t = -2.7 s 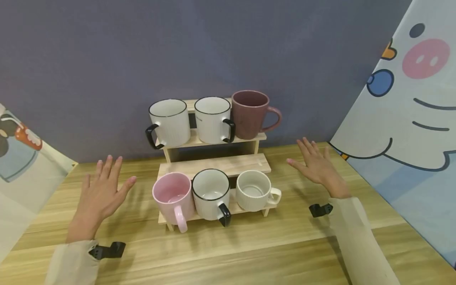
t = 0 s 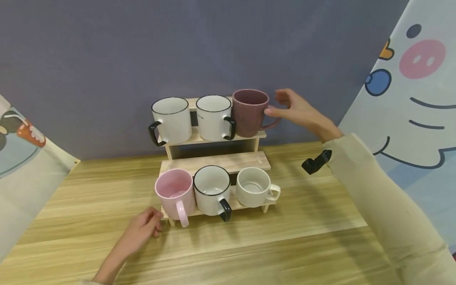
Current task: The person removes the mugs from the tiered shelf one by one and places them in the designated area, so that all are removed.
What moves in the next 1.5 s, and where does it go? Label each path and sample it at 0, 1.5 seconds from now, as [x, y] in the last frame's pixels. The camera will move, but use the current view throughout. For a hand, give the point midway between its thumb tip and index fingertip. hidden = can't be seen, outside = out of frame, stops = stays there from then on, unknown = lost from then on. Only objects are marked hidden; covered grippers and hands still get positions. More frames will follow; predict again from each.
right hand: [274, 99] [253, 99]

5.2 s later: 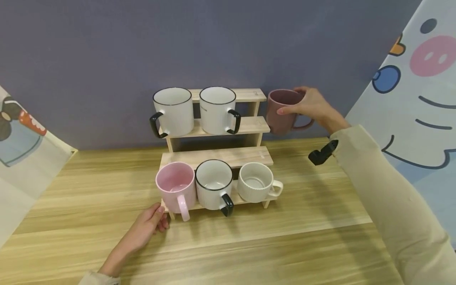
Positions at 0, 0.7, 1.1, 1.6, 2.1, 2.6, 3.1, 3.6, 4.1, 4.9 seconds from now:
dark mauve mug: [283, 112] [281, 120] [280, 124] [280, 128] [280, 130] [279, 135] [279, 139] [279, 140] [279, 142] [280, 145]
right hand: [289, 98] [286, 108] [286, 112] [285, 118] [286, 122] [285, 127] [285, 132] [284, 133] [284, 135] [285, 137]

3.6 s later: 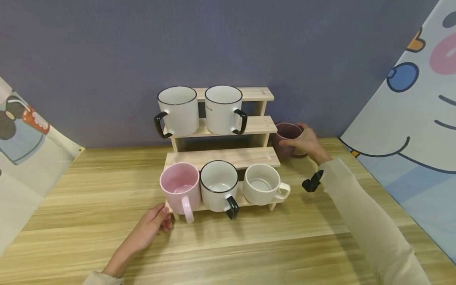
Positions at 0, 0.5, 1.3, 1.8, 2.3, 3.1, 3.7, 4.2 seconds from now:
right hand: [292, 133] [291, 135] [293, 138] [293, 137] [293, 137] [294, 136] [295, 130] [297, 125]

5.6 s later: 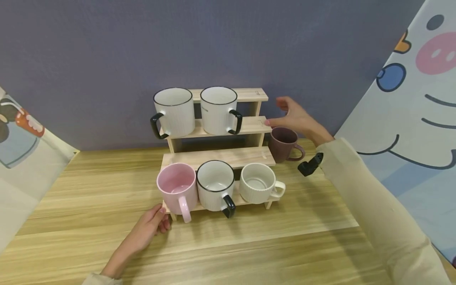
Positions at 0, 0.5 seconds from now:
right hand: [274, 109] [265, 101]

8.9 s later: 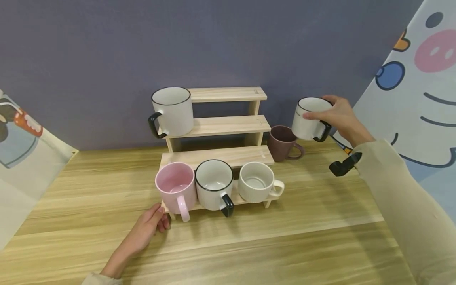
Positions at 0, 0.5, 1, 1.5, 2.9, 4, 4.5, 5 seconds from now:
white mug with black rim and handle: [311, 119] [317, 124] [317, 129] [318, 134] [316, 145] stops
right hand: [318, 102] [323, 109] [324, 115] [325, 122] [322, 134] [324, 137] [324, 137] [325, 133]

